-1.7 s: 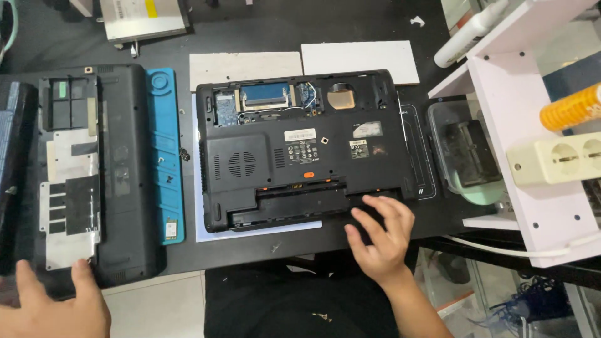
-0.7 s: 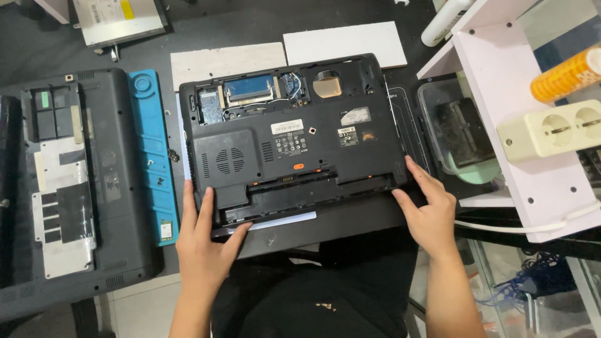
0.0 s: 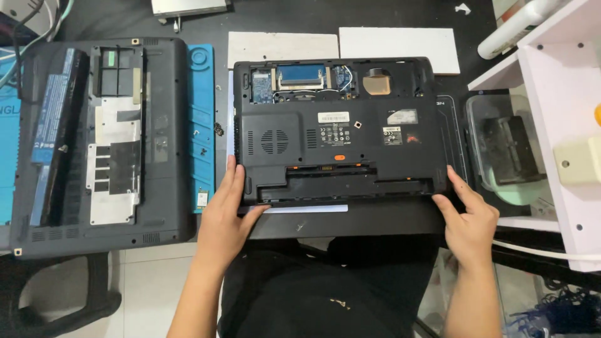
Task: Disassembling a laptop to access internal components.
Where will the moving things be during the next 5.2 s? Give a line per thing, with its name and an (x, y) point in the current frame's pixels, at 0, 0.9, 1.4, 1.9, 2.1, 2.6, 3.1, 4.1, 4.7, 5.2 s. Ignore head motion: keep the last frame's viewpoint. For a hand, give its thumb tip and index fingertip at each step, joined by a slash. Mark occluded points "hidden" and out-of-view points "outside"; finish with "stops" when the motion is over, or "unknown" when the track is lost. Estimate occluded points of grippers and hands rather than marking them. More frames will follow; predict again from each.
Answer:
left hand: (266, 206)/(239, 162) (274, 205)/(247, 160) (282, 207)/(254, 160) (284, 206)/(254, 159) (283, 207)/(254, 160) (281, 203)/(237, 158) (281, 205)/(239, 157) (276, 200)/(235, 154) (237, 168)/(229, 140) (240, 154)/(230, 135)
right hand: (436, 196)/(452, 168) (433, 173)/(460, 148) (404, 57)/(404, 60) (396, 60)/(407, 61) (395, 60)/(407, 61) (352, 60)/(360, 60) (286, 62)/(304, 64) (417, 104)/(443, 85) (425, 135)/(441, 124) (422, 137)/(438, 122)

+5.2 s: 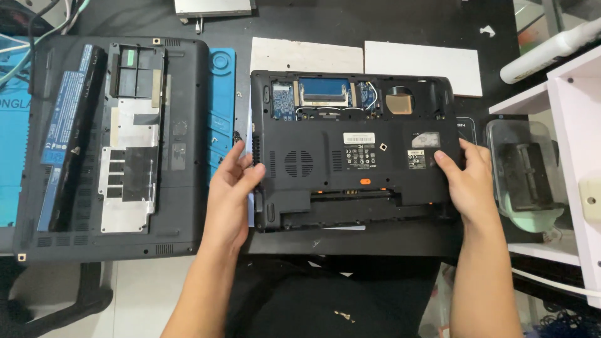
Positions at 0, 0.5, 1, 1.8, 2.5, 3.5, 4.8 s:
black Acer laptop with open underside bays: (355, 150) (354, 154) (359, 151) (370, 153) (375, 171) (399, 176) (385, 169)
left hand: (256, 165)/(244, 143) (278, 186)/(254, 138) (276, 192)/(247, 138) (278, 193)/(255, 132) (244, 197)/(241, 163) (269, 223)/(255, 163) (306, 232)/(284, 190)
right hand: (439, 156)/(454, 141) (439, 164)/(457, 141) (445, 171)/(455, 144) (462, 190)/(475, 151) (485, 239)/(518, 189) (525, 215)/(535, 171) (490, 163)/(453, 140)

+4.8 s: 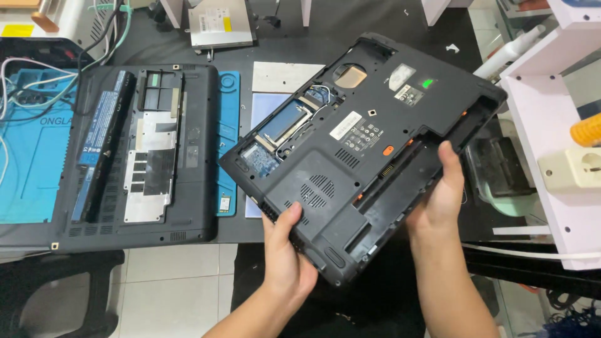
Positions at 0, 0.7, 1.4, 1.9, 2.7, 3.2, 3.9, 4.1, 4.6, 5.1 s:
black Acer laptop with open underside bays: (362, 155) (356, 183) (322, 157) (340, 163) (330, 153) (325, 156) (339, 174) (342, 174) (345, 167) (355, 166)
left hand: (296, 208)/(279, 180) (248, 196)/(294, 193) (307, 223)/(331, 199) (299, 210)/(323, 196) (302, 200)/(326, 190) (298, 205)/(321, 192) (317, 245)/(335, 225) (332, 250)/(341, 224) (332, 251)/(337, 239) (352, 266)/(361, 262)
right hand: (448, 144)/(418, 130) (436, 171)/(405, 168) (494, 192)/(432, 157) (455, 160)/(433, 148) (427, 160)/(427, 148) (435, 150)/(437, 141) (454, 136)/(424, 136) (441, 142)/(425, 135) (452, 151)/(436, 134) (469, 155)/(443, 142)

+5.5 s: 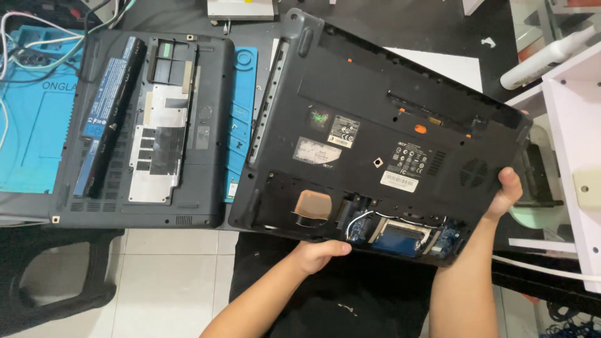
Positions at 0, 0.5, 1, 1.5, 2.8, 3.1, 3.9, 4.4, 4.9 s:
black Acer laptop with open underside bays: (376, 150) (385, 140) (388, 133) (391, 125) (391, 125) (394, 126) (370, 132) (371, 160) (405, 147)
left hand: (343, 249)/(350, 233) (319, 213)/(342, 193) (360, 240)/(367, 236) (364, 234)/(368, 224) (311, 206)/(326, 168) (319, 214)/(329, 174) (284, 164)/(300, 148) (296, 108)/(319, 106) (238, 198)/(297, 165)
right hand: (508, 170)/(483, 143) (513, 162)/(534, 111) (512, 146)/(490, 115) (520, 142)/(500, 113) (520, 188)/(582, 127) (534, 187)/(554, 130) (480, 209)/(514, 167) (417, 242)/(406, 202) (425, 211)/(399, 196)

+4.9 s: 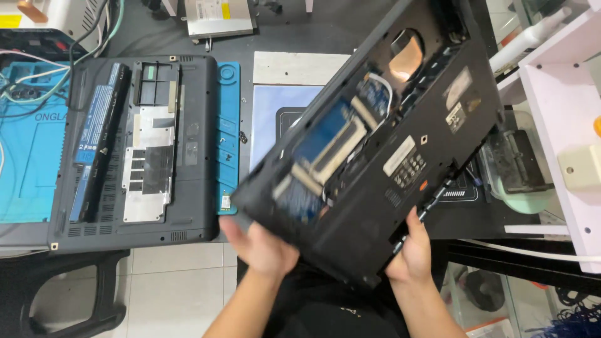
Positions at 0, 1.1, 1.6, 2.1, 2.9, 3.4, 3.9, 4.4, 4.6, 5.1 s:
black Acer laptop with open underside bays: (385, 146) (335, 128) (326, 147) (341, 137) (345, 136) (345, 136) (347, 137) (347, 135) (347, 136) (343, 138)
thin screwdriver with dark handle: (471, 176) hidden (458, 135) (459, 126) (461, 132) stops
left hand: (223, 207)/(280, 170) (238, 131)/(243, 109) (249, 136)/(251, 117) (262, 118)/(264, 109) (248, 113)/(241, 102) (242, 115)/(243, 101) (242, 114)/(245, 102) (245, 111)/(243, 101) (246, 110)/(245, 99) (244, 108)/(239, 91)
right hand: (412, 207)/(387, 194) (453, 170)/(465, 144) (461, 146)/(465, 148) (462, 136)/(470, 129) (260, 77)/(266, 77) (240, 72)/(268, 81) (238, 85)/(270, 83) (244, 85)/(265, 77) (245, 84)/(261, 76) (240, 85)/(256, 74)

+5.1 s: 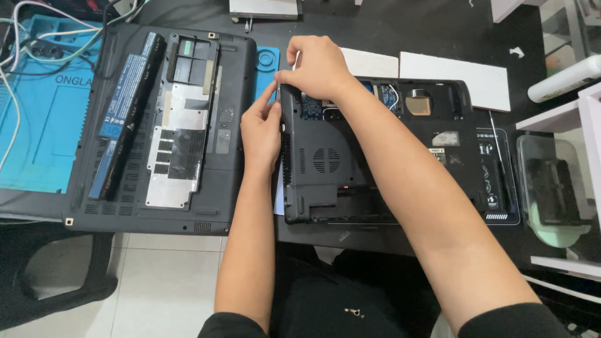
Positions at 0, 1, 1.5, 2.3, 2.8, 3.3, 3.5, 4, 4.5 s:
right hand: (279, 78)/(297, 68) (277, 73)/(294, 70) (276, 76)/(294, 74) (279, 75)/(294, 79) (280, 80)/(291, 75) (277, 69)/(303, 69) (371, 55)/(380, 55) (438, 72)/(451, 76) (447, 74)/(458, 81)

